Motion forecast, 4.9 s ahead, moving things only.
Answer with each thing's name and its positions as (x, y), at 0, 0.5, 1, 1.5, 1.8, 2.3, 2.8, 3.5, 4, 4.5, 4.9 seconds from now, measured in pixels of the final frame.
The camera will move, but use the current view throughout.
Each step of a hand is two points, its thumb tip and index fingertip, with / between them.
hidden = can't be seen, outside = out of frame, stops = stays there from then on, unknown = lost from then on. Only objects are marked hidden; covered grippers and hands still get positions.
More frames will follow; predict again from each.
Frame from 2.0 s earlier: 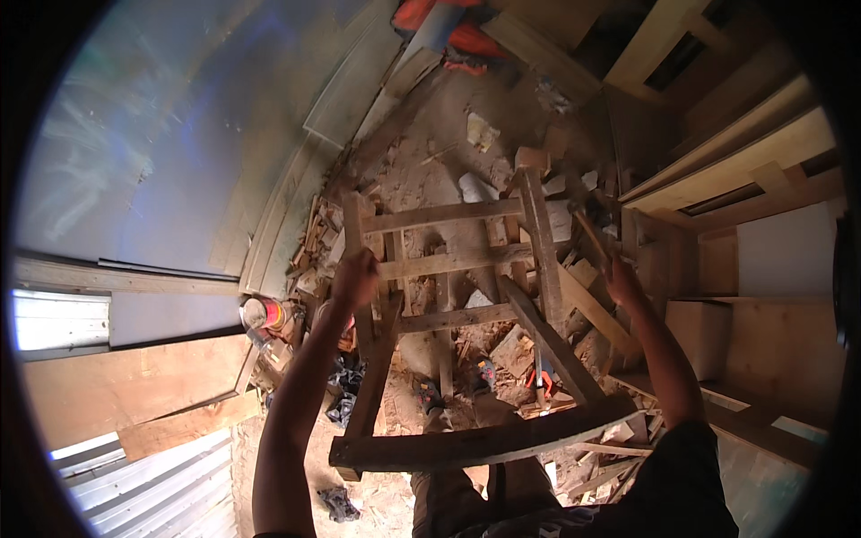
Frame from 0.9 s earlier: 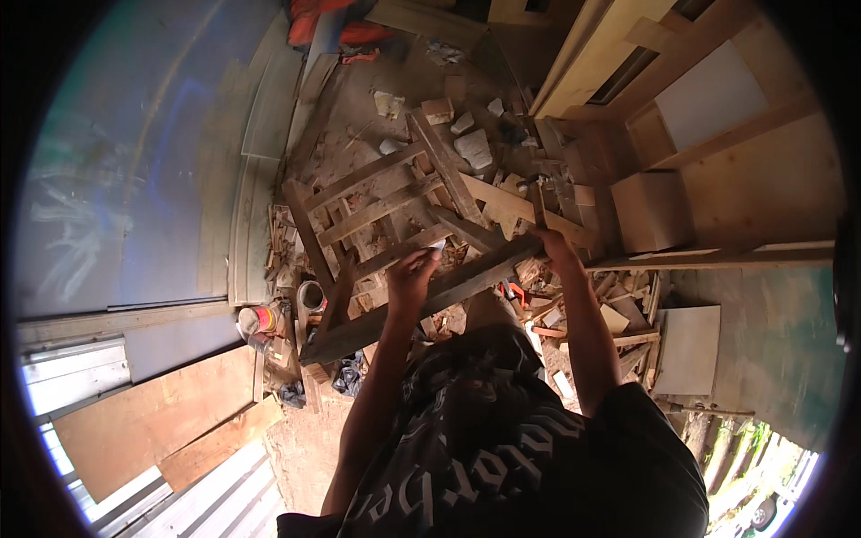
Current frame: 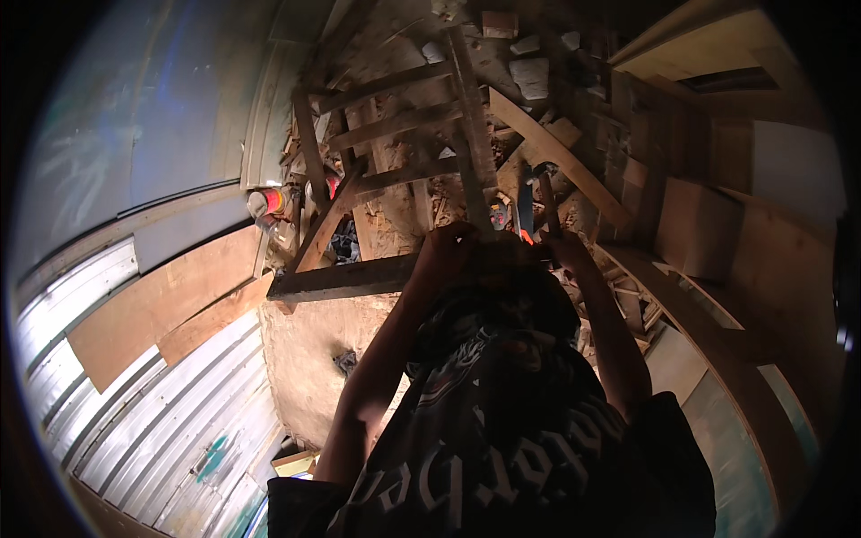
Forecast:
wooden-handled claw hammer: (549, 202) (540, 179) (513, 217) (505, 217) (508, 214) (517, 212) (528, 145) (539, 133) (585, 149) (504, 262) (524, 239)
dark wooden frame with crossbars: (404, 176) (395, 179) (388, 183) (386, 186) (385, 185) (385, 185) (380, 187) (379, 185) stops
left hand: (476, 236)/(475, 233) (474, 237)/(472, 236) (476, 239)/(478, 234) (478, 239)/(479, 234) (479, 237)/(480, 231) (479, 240)/(477, 233) (462, 248)/(450, 252) (468, 256)/(464, 258) (466, 249)/(460, 256) stops
right hand: (541, 232)/(543, 241) (540, 216)/(544, 229) (540, 256)/(549, 254) (534, 268)/(545, 267) (533, 267)/(543, 264) (546, 254)/(559, 255) (542, 212)/(546, 219) (559, 203)/(563, 221) (556, 236)/(565, 239) (532, 291)/(537, 283) (540, 269)/(554, 266)

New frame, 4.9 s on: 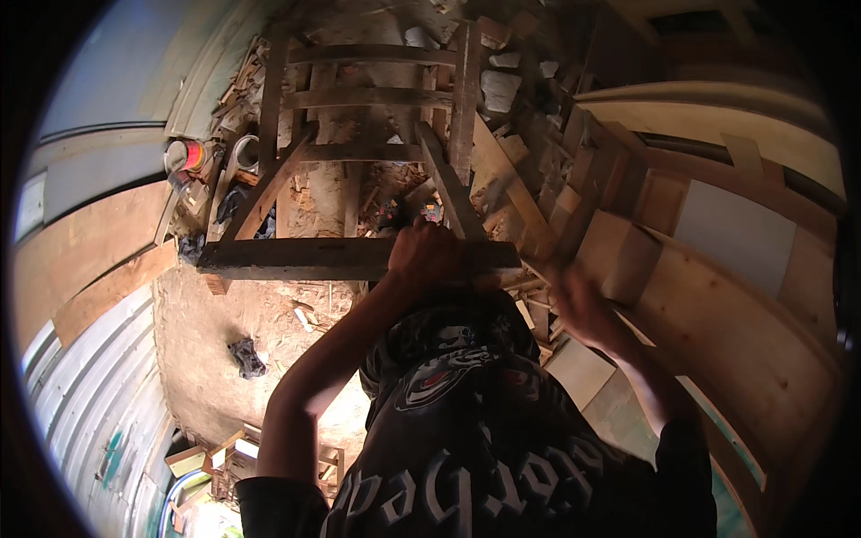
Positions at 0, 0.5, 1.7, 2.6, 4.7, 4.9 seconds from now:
wooden-handled claw hammer: (535, 249) (522, 258) (514, 241) (532, 228) (514, 271) (561, 195)
left hand: (454, 246)/(439, 253) (454, 242)/(436, 247) (454, 282)/(424, 234) (455, 290)/(429, 238) (458, 293)/(431, 239) (455, 285)/(428, 231)
right hand: (552, 279)/(558, 277) (545, 292)/(550, 289) (536, 303)/(533, 316) (542, 285)/(541, 304) (550, 290)/(550, 274) (570, 264)/(560, 279)

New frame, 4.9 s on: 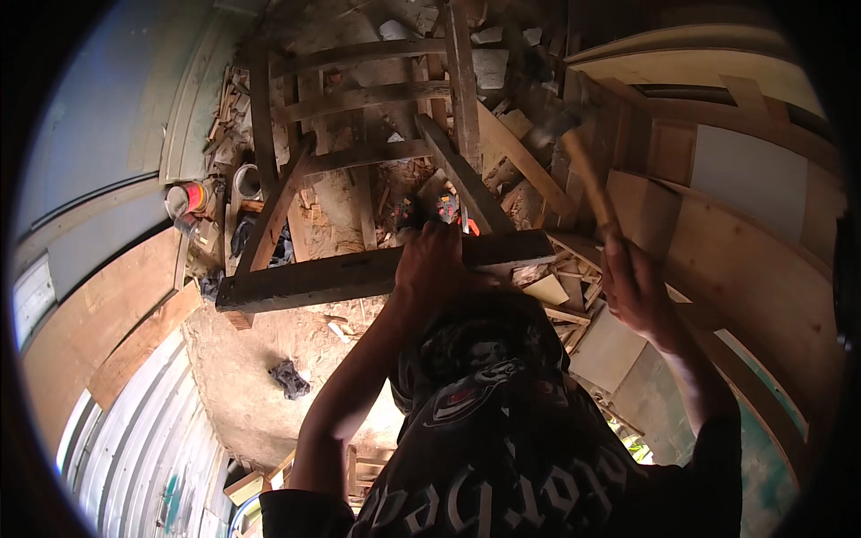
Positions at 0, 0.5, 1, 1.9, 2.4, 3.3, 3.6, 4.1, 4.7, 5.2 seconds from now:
wooden-handled claw hammer: (588, 178) (699, 149) (548, 254) (539, 251) (599, 205) (565, 215) (666, 157) (574, 227) (575, 254) (571, 241)
left hand: (492, 284)/(455, 231) (490, 286)/(457, 236) (482, 282)/(455, 227) (484, 282)/(452, 227) (493, 279)/(455, 230) (485, 275)/(453, 227) (485, 275)/(450, 224) (483, 279)/(452, 232) (484, 263)/(455, 222) (458, 186)/(463, 175)
right hand: (607, 250)/(598, 265) (636, 229)/(621, 242) (576, 288)/(579, 299) (578, 293)/(579, 311) (608, 268)/(601, 296) (583, 281)/(582, 307) (664, 248)/(630, 279) (589, 288)/(583, 315) (596, 289)/(594, 323) (567, 266)/(552, 284)

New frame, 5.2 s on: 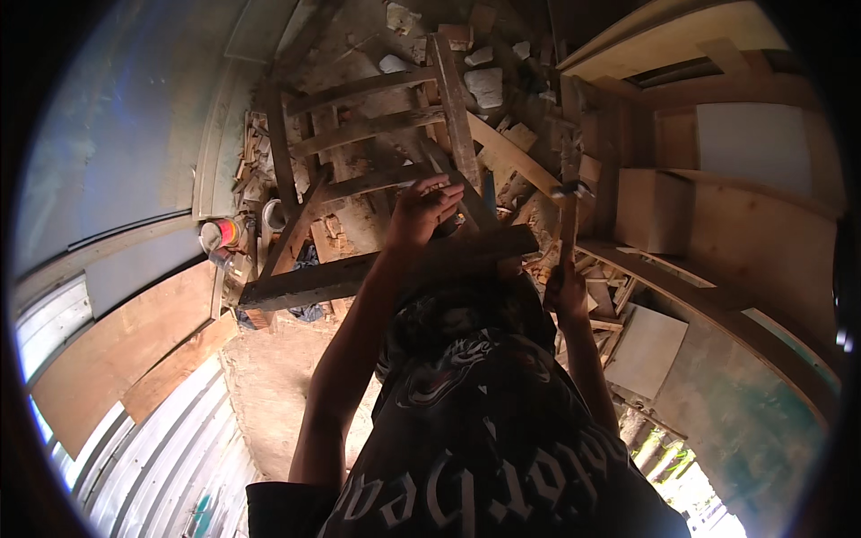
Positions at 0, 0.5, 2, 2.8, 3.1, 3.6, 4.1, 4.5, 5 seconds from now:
wooden-handled claw hammer: (568, 231) (560, 279) (573, 180) (563, 161) (551, 182) (549, 209) (558, 190) (561, 155) (584, 119)
left hand: (444, 190)/(450, 182) (503, 223)/(499, 224) (498, 230)/(485, 225) (504, 230)/(491, 224) (505, 232)/(491, 226) (505, 234)/(490, 230) (460, 229)/(439, 247) stops
right hand: (567, 256)/(556, 277) (545, 284)/(546, 294) (590, 223)/(586, 223) (591, 218)/(581, 179) (587, 234)/(574, 196) (589, 235)/(575, 199) (591, 227)/(584, 216) (598, 200)/(592, 179) (598, 190)/(590, 162)

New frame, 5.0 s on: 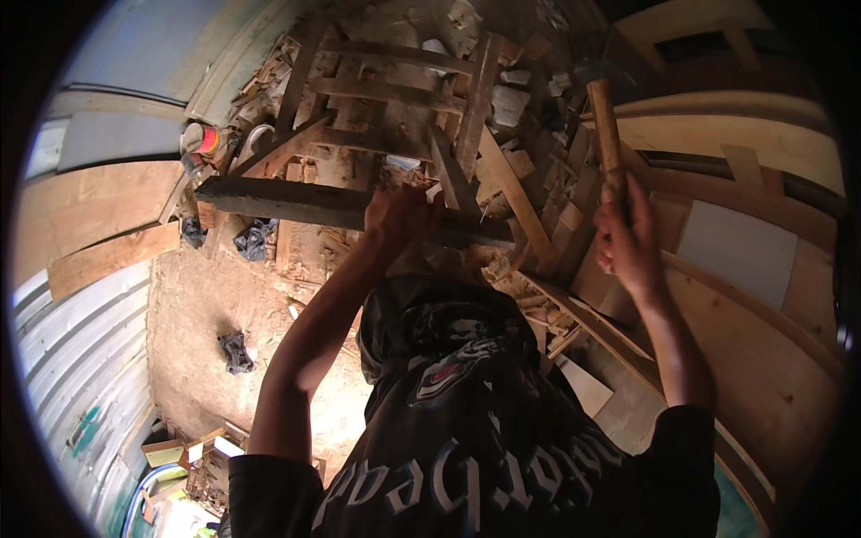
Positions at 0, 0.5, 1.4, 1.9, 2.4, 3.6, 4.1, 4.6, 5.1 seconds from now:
wooden-handled claw hammer: (608, 139) (569, 200) (541, 202) (574, 164) (535, 209) (586, 193) (548, 240) (619, 131) (626, 135)
left hand: (440, 200)/(417, 210) (442, 201)/(422, 210) (482, 249)/(477, 215) (483, 251)/(479, 220) (470, 253)/(458, 210) (451, 261)/(427, 211) (443, 261)/(428, 204) (455, 260)/(429, 212) (455, 265)/(430, 205)
right hand: (599, 202)/(597, 181) (575, 236)/(579, 208) (549, 241)/(546, 239) (582, 218)/(569, 215) (558, 249)/(556, 234) (596, 236)/(587, 248) (546, 277)/(534, 288) (599, 196)/(591, 203) (625, 192)/(604, 209)

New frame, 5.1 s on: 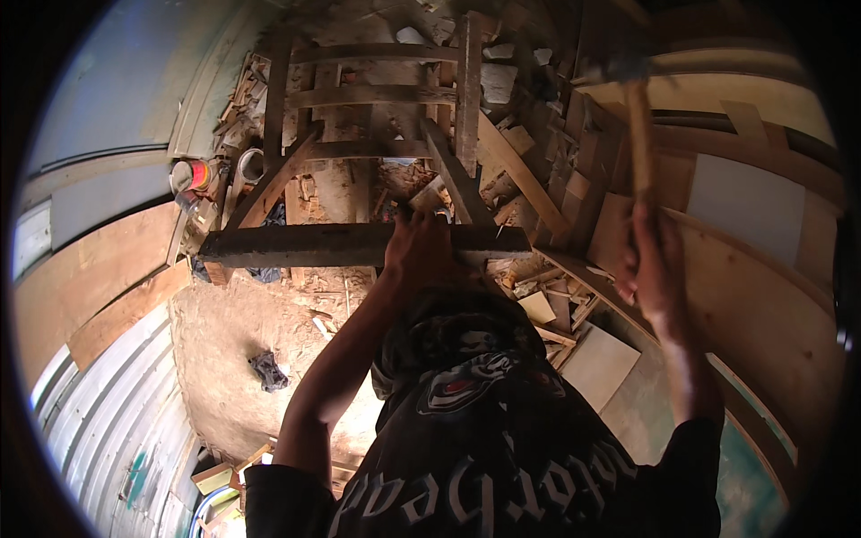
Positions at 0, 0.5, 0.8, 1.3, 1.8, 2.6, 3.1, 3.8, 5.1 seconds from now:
wooden-handled claw hammer: (640, 141) (585, 209) (672, 156) (687, 177) (617, 181) (689, 131) (631, 188) hidden (488, 353)
dark wooden frame with crossbars: (367, 149) (372, 138) (372, 137) (373, 135) (371, 138) (384, 140) (379, 142) (376, 159) (382, 206)
left hand: (475, 279)/(441, 220) (480, 285)/(446, 229) (475, 280)/(440, 231) (481, 280)/(450, 228) (477, 280)/(447, 228) (471, 286)/(443, 222) (473, 278)/(453, 221) (444, 224)/(423, 222) (429, 350)/(419, 304)
right hand: (642, 204)/(620, 221) (591, 263)/(595, 275) (646, 240)/(628, 251) (639, 229)/(628, 237) (603, 240)/(595, 256) (665, 188)/(641, 207) (608, 225)/(602, 238) (484, 335)/(483, 346) (482, 398)/(482, 389)

